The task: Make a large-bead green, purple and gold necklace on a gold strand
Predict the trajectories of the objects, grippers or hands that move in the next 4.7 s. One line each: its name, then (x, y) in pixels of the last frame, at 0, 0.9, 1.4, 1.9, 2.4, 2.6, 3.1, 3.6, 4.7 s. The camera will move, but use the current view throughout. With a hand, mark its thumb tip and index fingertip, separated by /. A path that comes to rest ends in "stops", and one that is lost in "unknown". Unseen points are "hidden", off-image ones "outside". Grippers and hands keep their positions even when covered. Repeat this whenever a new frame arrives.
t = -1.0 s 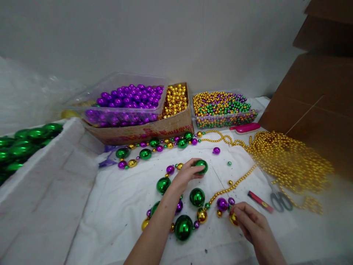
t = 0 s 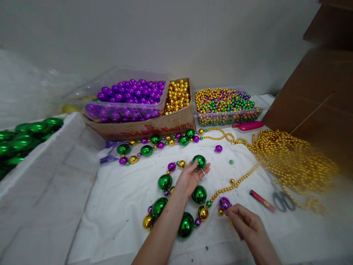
large-bead necklace on gold strand: (163, 205) (163, 205) (163, 205) (194, 198) (188, 194) (185, 193) (185, 193) (171, 193) (171, 193)
large green bead: (199, 163) (207, 169) (213, 172) (225, 162) (233, 156) (219, 166) (221, 180) stops
small gold bead: (232, 181) (232, 181) (232, 181) (232, 181) (232, 181) (232, 181) (232, 181) hidden (226, 168)
long beading needle: (213, 187) (216, 186) (205, 160) (217, 143) (257, 133) (260, 147) (266, 175) (256, 178) (230, 176)
left hand: (199, 162)/(200, 162) (210, 174)/(204, 163) (205, 156)/(209, 158) (213, 146)/(213, 133) (214, 180)/(213, 177) (196, 175)/(195, 175) (198, 175)/(202, 167) (235, 175)/(238, 175) (223, 160)/(223, 156)
right hand: (228, 210)/(226, 220) (223, 203)/(222, 210) (219, 184)/(219, 170) (227, 144)/(223, 148) (268, 129)/(266, 131) (261, 145)/(259, 147) (264, 185)/(259, 188) (259, 188)/(253, 190) (239, 192)/(234, 193)

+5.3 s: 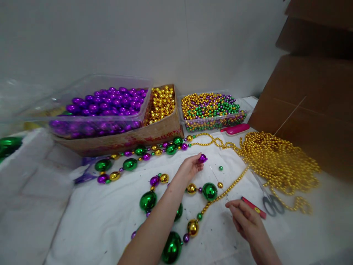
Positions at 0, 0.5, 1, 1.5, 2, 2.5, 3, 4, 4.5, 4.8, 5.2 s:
small gold bead: (220, 185) (206, 196) (206, 196) (207, 195) (215, 193) (233, 202) (224, 207) (223, 210) (221, 209) (216, 190) (207, 178)
medium purple bead: (203, 158) (193, 169) (193, 170) (196, 173) (210, 184) (229, 191) (219, 195) (218, 197) (216, 197) (212, 180) (204, 169)
small green bead: (221, 168) (221, 168) (221, 168) (221, 168) (221, 168) (219, 167) (203, 165) (201, 169) (201, 169) (206, 169) (198, 162)
long beading needle: (222, 191) (205, 192) (205, 191) (205, 190) (214, 189) (226, 180) (214, 185) (211, 185) (210, 185) (209, 174) (195, 158)
left hand: (202, 155)/(203, 158) (191, 169)/(194, 167) (192, 170)/(193, 169) (195, 173)/(195, 171) (209, 184)/(209, 177) (222, 170)/(224, 167) (202, 165)/(207, 164) (200, 168)/(205, 168) (200, 169)/(206, 168) (206, 170)/(211, 169) (194, 153)/(197, 154)
right hand: (229, 205)/(226, 208) (219, 215)/(216, 220) (218, 215)/(216, 220) (218, 213)/(216, 217) (219, 204)/(218, 208) (234, 209)/(233, 212) (226, 212)/(223, 219) (226, 216)/(225, 223) (224, 215)/(223, 221) (219, 194)/(220, 196) (211, 183)/(209, 166)

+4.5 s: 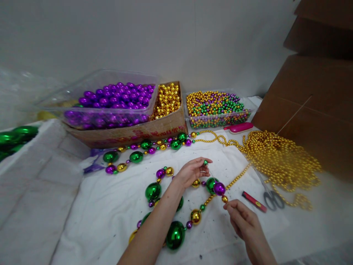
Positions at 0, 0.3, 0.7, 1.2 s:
small gold bead: (224, 199) (220, 181) (213, 169) hidden
medium purple bead: (220, 188) (216, 173) (209, 162) (209, 164)
small green bead: (206, 162) (211, 162) (204, 155) (211, 158)
long beading needle: (214, 177) (213, 167) (201, 151) (204, 144)
left hand: (205, 162)/(211, 161) (211, 163)/(216, 163) (200, 146)/(203, 147) (198, 138)/(201, 136)
right hand: (227, 205)/(225, 211) (222, 186)/(223, 188) (215, 175)/(214, 160) (207, 150)/(209, 154)

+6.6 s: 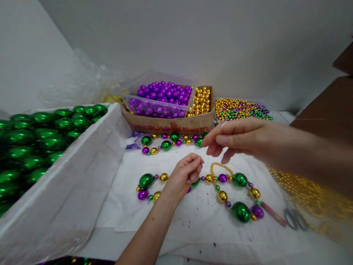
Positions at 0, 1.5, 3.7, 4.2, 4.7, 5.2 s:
large-bead necklace on gold strand: (203, 188) (200, 190) (199, 191) (194, 193) (198, 190) (202, 189)
left hand: (202, 160)/(201, 163) (221, 173)/(219, 179) (222, 197)/(219, 203) (200, 178)/(198, 181) (205, 175)/(203, 175) (229, 197)/(227, 201)
right hand: (216, 139)/(207, 146) (232, 177)/(228, 178) unknown

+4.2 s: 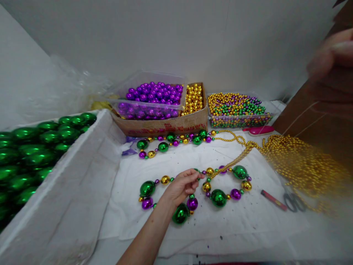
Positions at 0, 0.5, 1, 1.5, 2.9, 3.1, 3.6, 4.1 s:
large-bead necklace on gold strand: (196, 191) (198, 189) (201, 188) (199, 196) (199, 201) (195, 207) (199, 205) (204, 202)
left hand: (200, 176)/(198, 179) (205, 172)/(203, 173) (230, 191)/(228, 195) (215, 204)/(215, 210) (232, 202)/(231, 212) (237, 213)/(245, 218) unknown

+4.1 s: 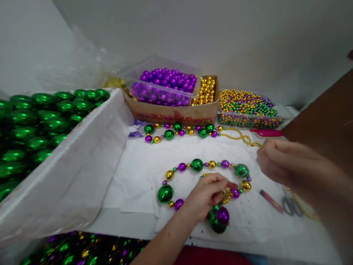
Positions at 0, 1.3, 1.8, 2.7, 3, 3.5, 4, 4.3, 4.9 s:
large-bead necklace on gold strand: (207, 188) (229, 178) (218, 176) (217, 175) (216, 175) (216, 177) (211, 177) (208, 179) (205, 183)
black-handled scissors: (290, 202) (290, 202) (290, 202) (296, 213) (274, 203) (281, 196) (286, 207) (288, 205) (288, 205)
left hand: (229, 181)/(229, 188) (256, 163)/(253, 171) (260, 172)/(253, 173) (250, 174)/(244, 176) (251, 176)/(244, 178) (250, 177)/(242, 179) (244, 172)/(242, 177) (240, 169)/(238, 176) (228, 176)/(225, 181)

